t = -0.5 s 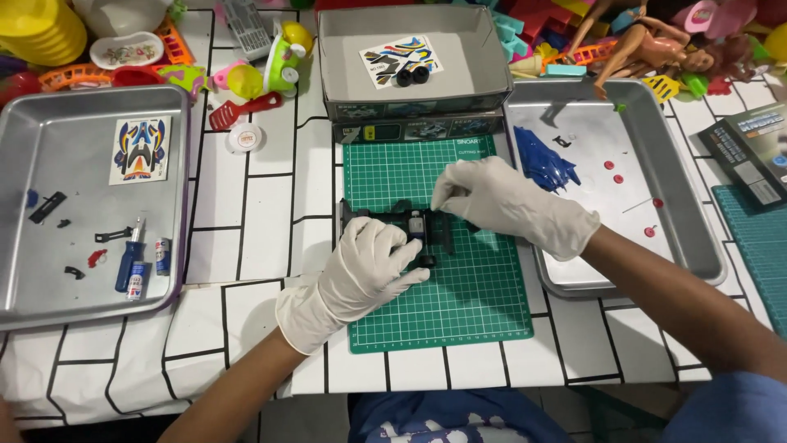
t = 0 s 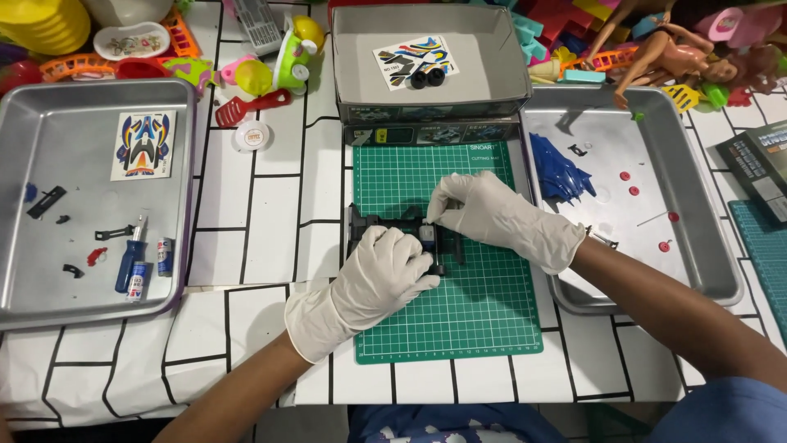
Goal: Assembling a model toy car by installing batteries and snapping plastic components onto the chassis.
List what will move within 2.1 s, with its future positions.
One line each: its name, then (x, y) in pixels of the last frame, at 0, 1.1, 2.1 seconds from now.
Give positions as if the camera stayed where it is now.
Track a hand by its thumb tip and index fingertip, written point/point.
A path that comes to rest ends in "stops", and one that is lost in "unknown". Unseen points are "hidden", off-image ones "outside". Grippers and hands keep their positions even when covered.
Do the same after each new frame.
left hand: (442, 275)/(416, 263) (432, 214)/(427, 210) (430, 219)/(443, 217)
right hand: (439, 219)/(433, 218) (456, 270)/(461, 280) (453, 295)/(450, 290)

